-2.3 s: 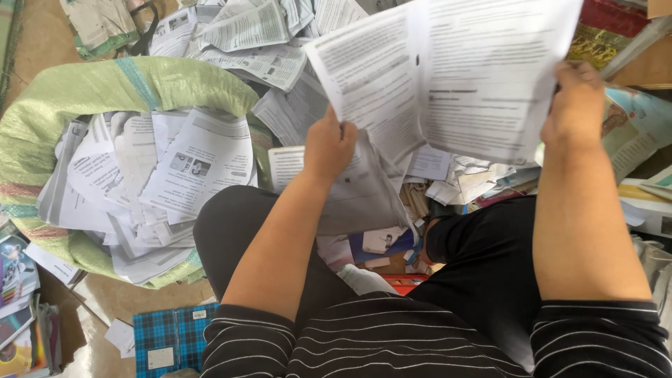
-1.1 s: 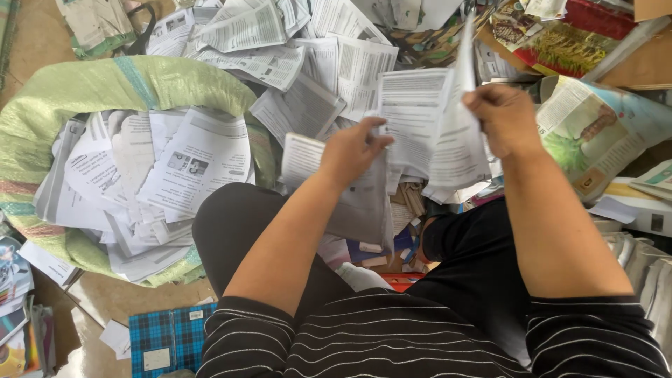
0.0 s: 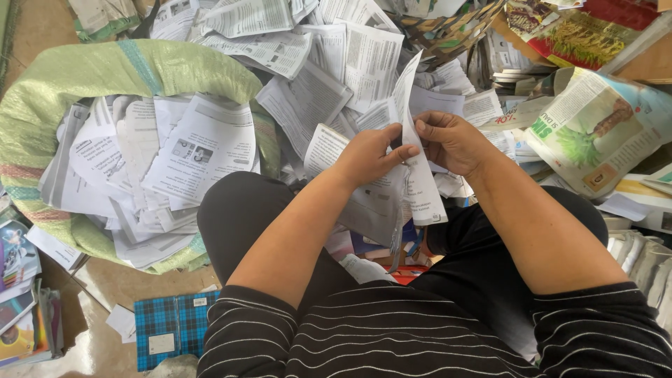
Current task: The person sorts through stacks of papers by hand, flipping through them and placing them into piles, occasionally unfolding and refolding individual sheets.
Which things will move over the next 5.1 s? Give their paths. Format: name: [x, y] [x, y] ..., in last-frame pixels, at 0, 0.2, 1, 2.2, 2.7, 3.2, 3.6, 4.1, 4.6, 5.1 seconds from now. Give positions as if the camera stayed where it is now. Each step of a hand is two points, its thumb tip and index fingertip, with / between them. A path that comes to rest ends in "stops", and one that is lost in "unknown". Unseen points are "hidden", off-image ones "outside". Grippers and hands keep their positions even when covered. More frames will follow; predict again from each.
thick printed workbook: [362, 194] [362, 194] [347, 186] [353, 174] [322, 151] [334, 152] [380, 168] [441, 128] [405, 136] [414, 131]
printed pages with small photo: [415, 147] [417, 157] [459, 96] hidden outside [251, 5] [244, 21] stops
left hand: [416, 151]/[402, 139] [414, 143]/[405, 146] [357, 112]/[356, 123] [389, 103]/[387, 114] [378, 97]/[376, 113] [362, 82]/[363, 96] [376, 74]/[374, 80] [372, 116]/[368, 80] [402, 108]/[406, 102] [414, 118]/[418, 104]
right hand: [421, 122]/[416, 123] [414, 129]/[408, 132] [602, 67]/[596, 66] unknown

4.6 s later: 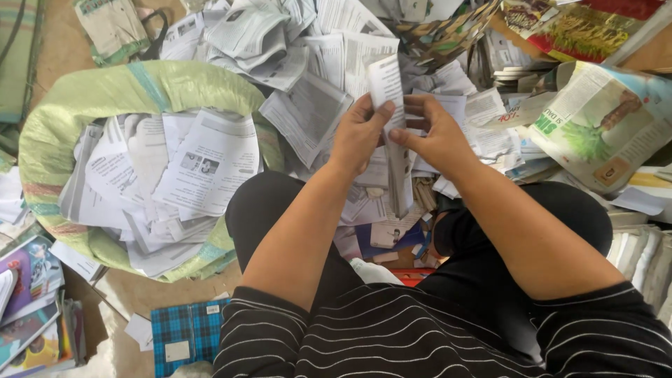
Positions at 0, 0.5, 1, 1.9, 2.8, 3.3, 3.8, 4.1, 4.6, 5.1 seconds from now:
thick printed workbook: [392, 131] [397, 125] [398, 126] [396, 129] [396, 128] [396, 128] [400, 110] [411, 98] [408, 121] [402, 128]
left hand: [387, 105]/[391, 100] [397, 114]/[401, 101] [397, 114]/[402, 103] [396, 113]/[399, 103] [395, 111]/[399, 103] [393, 112]/[394, 105] [356, 99]/[353, 95] [287, 88]/[291, 83] [366, 107]/[367, 104] [377, 107]/[381, 99]
right hand: [395, 132]/[406, 100] [400, 133]/[406, 98] [400, 137]/[406, 101] [400, 136]/[402, 100] [404, 136]/[403, 100] [402, 130]/[401, 99] [448, 96]/[451, 93] [533, 78]/[535, 79] [447, 101]/[468, 50] [431, 101]/[445, 59]

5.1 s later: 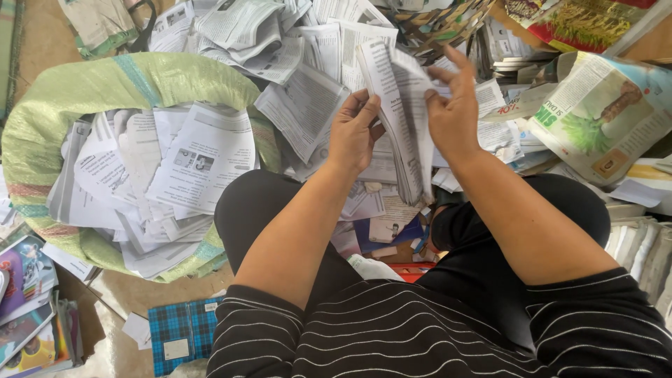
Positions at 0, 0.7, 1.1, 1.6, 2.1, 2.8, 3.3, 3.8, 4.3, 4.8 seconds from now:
thick printed workbook: [401, 121] [389, 116] [385, 118] [385, 119] [387, 119] [386, 121] [383, 121] [383, 111] [406, 90] [392, 78]
left hand: [375, 99]/[379, 91] [372, 95]/[373, 83] [367, 98]/[348, 76] [387, 99]/[375, 81] [386, 99]/[376, 80] [384, 99]/[376, 76] [379, 101]/[376, 82] [369, 97]/[365, 98] [280, 78]/[284, 75] [295, 102]/[293, 100]
right hand: [431, 93]/[445, 49] [385, 120]/[390, 94] [395, 111]/[391, 99] [393, 108]/[390, 103] [393, 110]/[392, 103] [393, 111]/[391, 100] [398, 104]/[393, 101] [407, 94]/[403, 90] [541, 47]/[540, 42] [527, 57]/[549, 39]

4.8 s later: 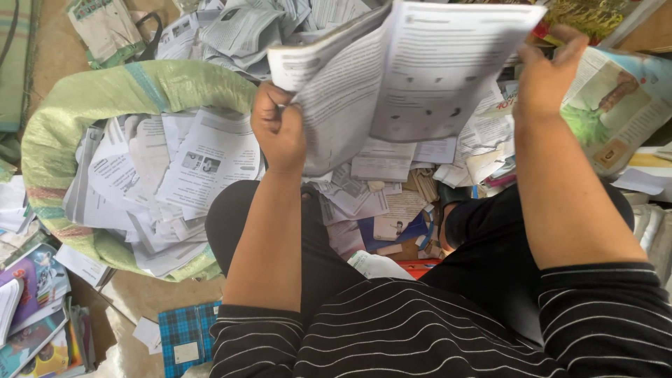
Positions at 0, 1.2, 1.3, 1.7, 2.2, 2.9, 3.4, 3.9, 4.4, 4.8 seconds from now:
thick printed workbook: [388, 79] [408, 125] [404, 122] [393, 111] [394, 123] [375, 179] [319, 143] [329, 128] [314, 127] [334, 167]
printed pages with chapter 5 heading: hidden hidden hidden hidden hidden [441, 192] [406, 152] [446, 121] [545, 36] [409, 81]
left hand: [292, 106]/[289, 105] [373, 113]/[367, 105] [368, 111]/[362, 104] [360, 110]/[351, 106] [408, 136]/[399, 111] [389, 109]/[384, 113] [356, 94]/[348, 101] [290, 75]/[285, 75] [303, 82]/[295, 92] [416, 153]/[392, 85]
right hand: [526, 52]/[548, 33] [447, 70]/[450, 67] [445, 75]/[448, 66] [444, 80]/[450, 71] [411, 123]/[413, 119] [404, 109]/[412, 107] [413, 123]/[417, 123] [482, 75]/[485, 69] [542, 40]/[551, 31] [440, 80]/[442, 67]

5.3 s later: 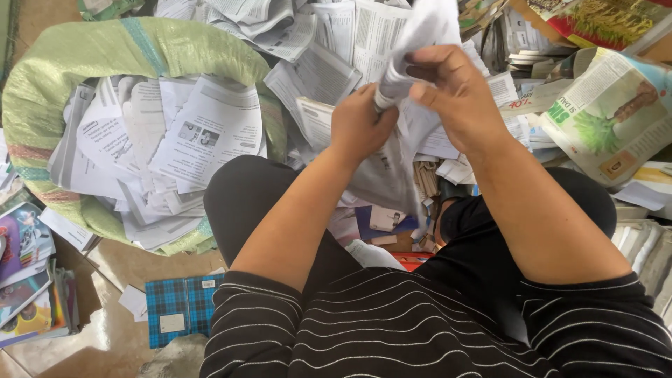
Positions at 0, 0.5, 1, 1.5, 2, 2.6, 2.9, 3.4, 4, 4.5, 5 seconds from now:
thick printed workbook: [373, 163] [372, 173] [372, 166] [374, 175] [373, 173] [345, 142] [361, 164] [341, 159] [337, 154] [354, 155] [400, 109]
printed pages with chapter 5 heading: [420, 68] [422, 88] [451, 67] [434, 82] [419, 92] [548, 38] [436, 74] [376, 75] outside [281, 3] [281, 3]
left hand: [395, 111]/[391, 82] [400, 104]/[392, 89] [370, 76]/[354, 68] [401, 98]/[373, 88] [410, 104]/[383, 93] [324, 56]/[317, 64] [400, 97]/[389, 99] [419, 114]/[405, 114] [413, 118]/[404, 122] [391, 79]/[382, 89] [320, 59]/[281, 43]
right hand: [423, 85]/[428, 58] [428, 73]/[432, 75] [569, 15]/[595, 5] [455, 69]/[443, 60] [413, 92]/[417, 87] [569, 24]/[575, 29] [417, 87]/[420, 90] [390, 45]/[398, 46] outside [395, 33]/[390, 31] [443, 105]/[439, 95]

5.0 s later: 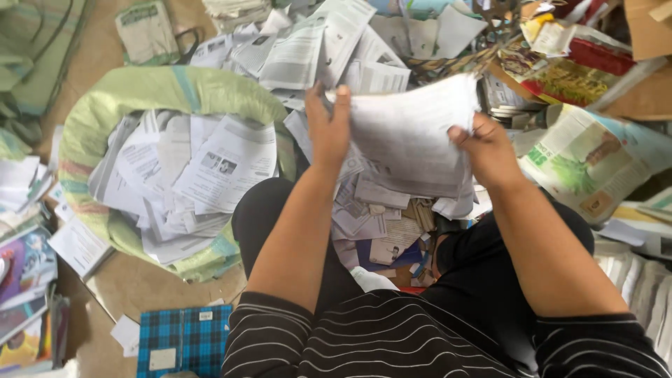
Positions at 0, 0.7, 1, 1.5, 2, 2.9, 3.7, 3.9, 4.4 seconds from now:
thick printed workbook: [410, 136] [412, 121] [413, 127] [413, 121] [417, 124] [428, 136] [443, 149] [444, 150] [426, 141]
left hand: [344, 92]/[313, 80] [405, 114]/[406, 107] [415, 116]/[411, 106] [414, 114]/[412, 105] [406, 118]/[408, 113] [387, 128]/[383, 127] [395, 132]/[394, 123] [404, 132]/[400, 122] [397, 124]/[395, 120]
right hand: [448, 135]/[444, 128] [412, 132]/[419, 113] [414, 135]/[418, 119] [422, 130]/[424, 115] [436, 131]/[430, 118] [471, 127]/[473, 120] [501, 126]/[496, 111] [504, 122]/[498, 101] [498, 110]/[517, 94]

